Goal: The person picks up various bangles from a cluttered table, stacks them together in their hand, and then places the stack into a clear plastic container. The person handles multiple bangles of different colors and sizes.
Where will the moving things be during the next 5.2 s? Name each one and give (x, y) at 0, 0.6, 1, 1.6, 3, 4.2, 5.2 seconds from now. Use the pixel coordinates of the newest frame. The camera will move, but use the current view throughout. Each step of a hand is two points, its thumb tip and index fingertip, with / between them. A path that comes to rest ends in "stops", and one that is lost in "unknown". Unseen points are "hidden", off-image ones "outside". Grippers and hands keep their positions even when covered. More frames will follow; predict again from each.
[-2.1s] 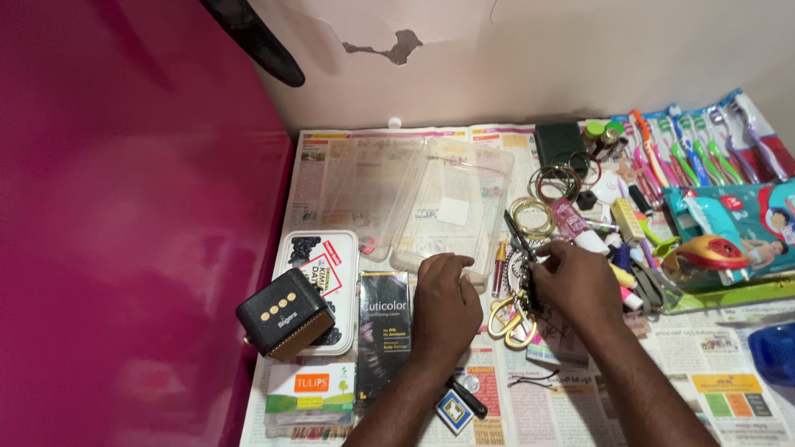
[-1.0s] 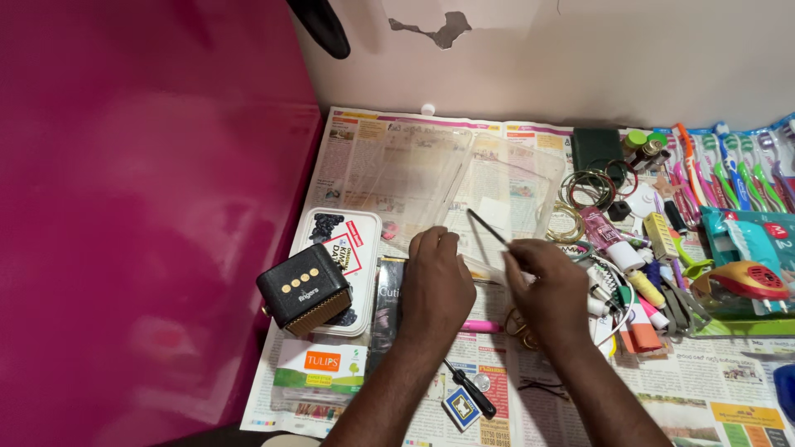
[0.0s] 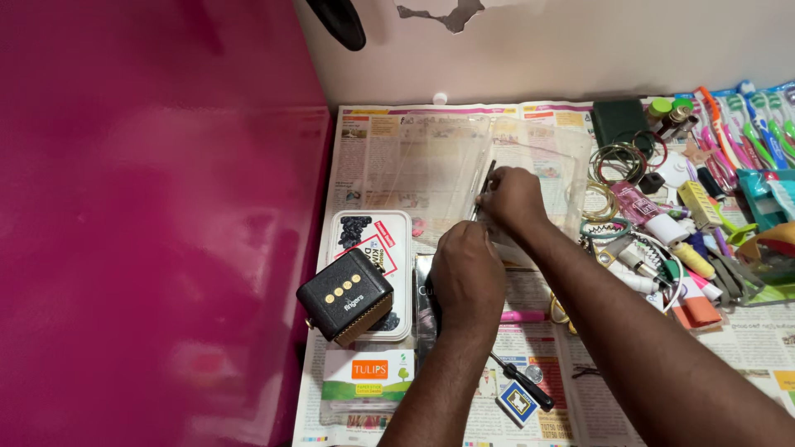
pink bottle with white cap: (646, 214) (646, 214) (646, 214) (646, 214) (640, 151) (531, 151) (531, 151)
left hand: (483, 235)/(481, 242) (484, 235)/(485, 236) (492, 237)/(490, 230) (498, 239)/(495, 235) (497, 239)/(494, 235) (488, 240)/(485, 235) (499, 238)/(494, 238)
right hand: (479, 198)/(491, 184) (578, 174)/(576, 163) (671, 268)/(685, 264) (673, 284)/(699, 290) (676, 156)/(679, 159) (737, 155)/(724, 157) (586, 228)/(592, 220)

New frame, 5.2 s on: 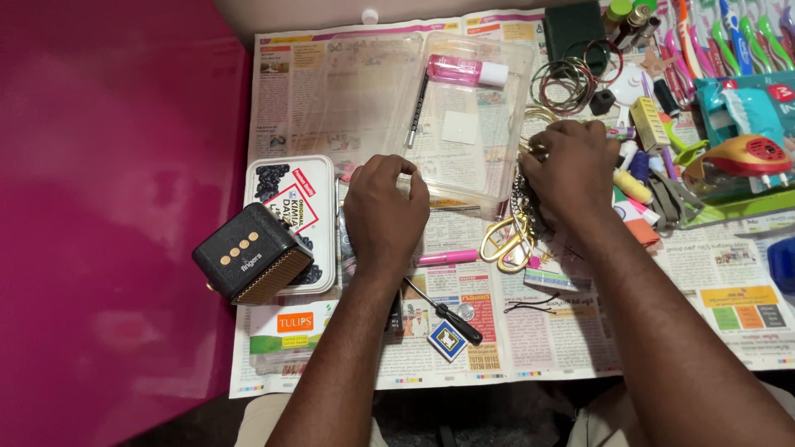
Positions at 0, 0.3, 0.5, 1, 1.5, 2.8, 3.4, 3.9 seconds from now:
stack of gold and green bangles: (537, 124) (542, 134) (554, 122) (472, 152) (439, 154) (435, 156) (435, 152) (441, 156)
left hand: (413, 176)/(408, 176) (436, 178)/(432, 173) (465, 185)/(460, 178) (480, 171)/(468, 136) (457, 176)/(438, 126) (456, 173)/(435, 137) (455, 175)/(428, 124) (460, 184)/(434, 127)
right hand: (525, 158)/(535, 149) (536, 151)/(545, 143) (561, 119)/(568, 124) (479, 182)/(474, 180) (494, 169)/(487, 159) (576, 131)/(576, 127) (474, 172)/(470, 178) (465, 183)/(463, 191)

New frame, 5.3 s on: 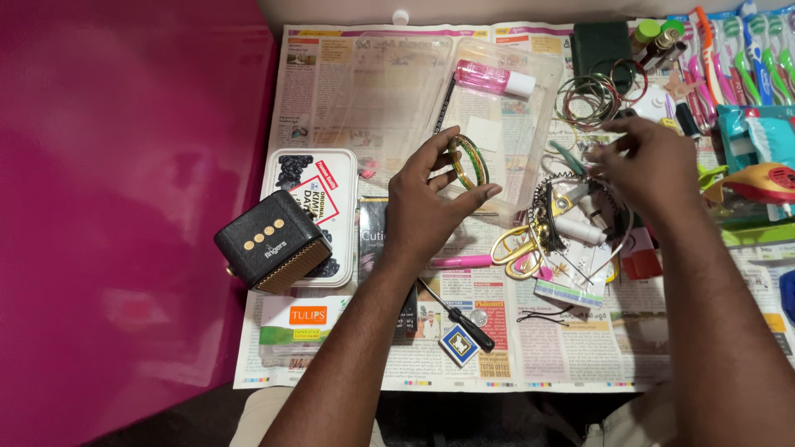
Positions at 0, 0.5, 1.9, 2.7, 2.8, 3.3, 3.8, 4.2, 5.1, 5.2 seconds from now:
stack of gold and green bangles: (468, 163) (469, 162) (475, 165) (486, 169) (481, 165) stops
thin reddish-brown bangle: hidden hidden (736, 176) (516, 161) (497, 155) (487, 160) hidden hidden hidden hidden
left hand: (494, 190)/(456, 130) (495, 190)/(458, 129) (499, 194)/(465, 133) (509, 204)/(484, 135) (503, 199)/(478, 129) (496, 200)/(478, 126) (497, 200)/(468, 128) stops
right hand: (602, 154)/(611, 131) (658, 144)/(661, 139) (735, 141)/(751, 127) (538, 155)/(541, 136) (511, 163)/(514, 141) (502, 174)/(500, 156) (567, 140)/(571, 124) (609, 135)/(609, 106) (615, 153)/(616, 135) (620, 132)/(624, 116)

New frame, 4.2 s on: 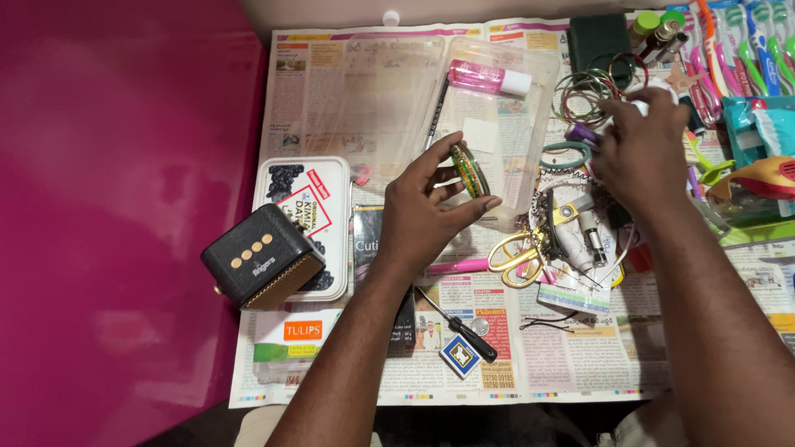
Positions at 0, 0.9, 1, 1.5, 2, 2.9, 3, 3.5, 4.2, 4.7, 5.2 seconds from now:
stack of gold and green bangles: (470, 170) (469, 172) (468, 171) (468, 175) (476, 185) (470, 189) (471, 190) (471, 188) (464, 179) stops
dark green bangle: hidden (607, 124) (602, 135) (479, 167) (481, 184) hidden hidden hidden hidden hidden hidden
left hand: (492, 204)/(461, 136) (491, 204)/(460, 138) (491, 203)/(460, 137) (490, 209)/(463, 136) (494, 221)/(480, 140) (498, 222)/(480, 151) (498, 225)/(481, 152) (500, 223)/(483, 147) (487, 216)/(469, 137) (492, 218)/(471, 150) (497, 214)/(473, 147)
right hand: (602, 137)/(601, 108) (608, 156)/(608, 137) (613, 135)/(616, 119) (498, 192)/(496, 184) (496, 201)/(488, 193) (627, 143)/(646, 136) (624, 145)/(647, 146) (639, 126)/(646, 132) (487, 194)/(491, 195) (516, 175)/(515, 171) (623, 149)/(640, 160)

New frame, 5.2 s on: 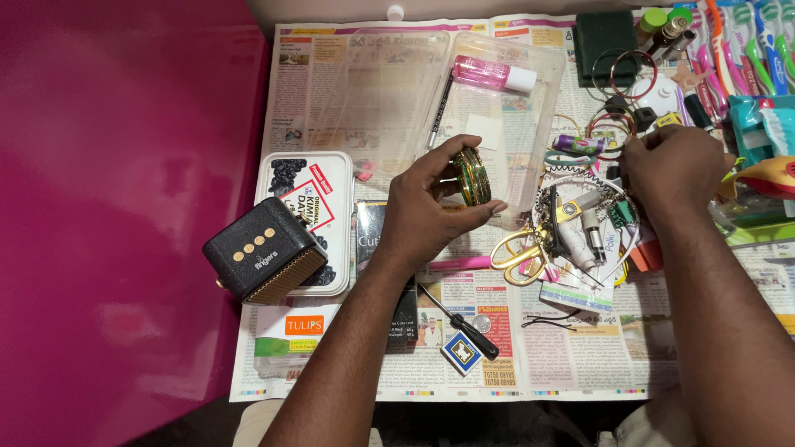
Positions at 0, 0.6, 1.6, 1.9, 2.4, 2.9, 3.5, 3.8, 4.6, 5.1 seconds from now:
stack of gold and green bangles: (472, 176) (474, 175) (476, 180) (481, 183) (477, 182) (476, 188) (465, 185) (467, 184) (495, 184) (505, 184)
red bangle: (610, 134) (496, 156) (484, 178) (490, 180) (486, 180) (495, 177) (517, 168) (524, 168) (531, 164) (548, 161)
left hand: (500, 210)/(478, 142) (501, 209)/(480, 136) (500, 214)/(484, 139) (503, 221)/(498, 143) (502, 229)/(491, 144) (500, 230)/(491, 148) (501, 218)/(477, 139) (502, 215)/(476, 132) (498, 230)/(486, 128) (496, 190)/(471, 136)
right hand: (630, 146)/(647, 157) (514, 172)/(527, 173) (493, 201)/(482, 204) (495, 202)/(480, 198) (487, 206)/(470, 208) (498, 197)/(485, 205) (514, 186)/(504, 191) (507, 199)/(505, 184) (505, 193)/(518, 184) (528, 182)/(534, 174)

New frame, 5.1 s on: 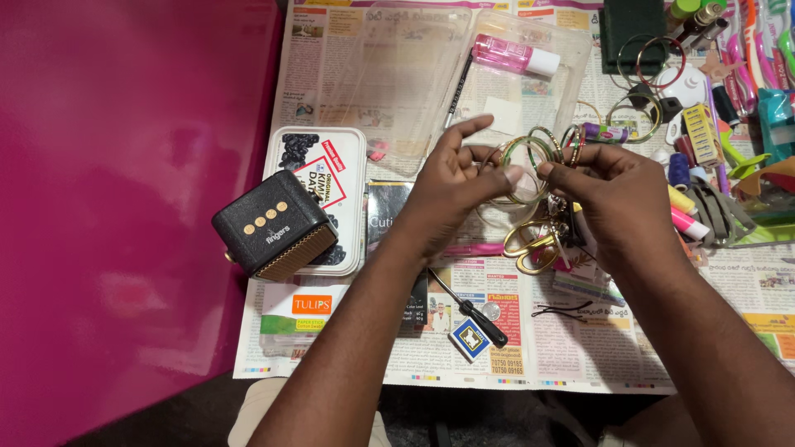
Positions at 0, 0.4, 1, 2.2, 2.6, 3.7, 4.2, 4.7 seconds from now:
stack of gold and green bangles: (523, 170) (519, 184) (517, 192) (515, 160) (524, 160) (534, 204) (523, 193) (517, 182)
red bangle: (573, 147) (570, 147) (561, 141) (543, 146) (536, 146) (554, 203) hidden hidden
left hand: (516, 175)/(490, 120) (516, 216)/(524, 156) (492, 168)/(505, 154) (506, 155)/(505, 119) (507, 143)/(524, 109) (481, 115)/(525, 128) (518, 162)/(548, 142) (529, 181)/(552, 132)
right hand: (547, 168)/(554, 161) (540, 173)/(550, 167) (540, 176)/(544, 167) (540, 162)/(544, 154) (540, 161)/(547, 139) (516, 258)/(506, 168) (496, 231)/(516, 155) (493, 224)/(520, 144)

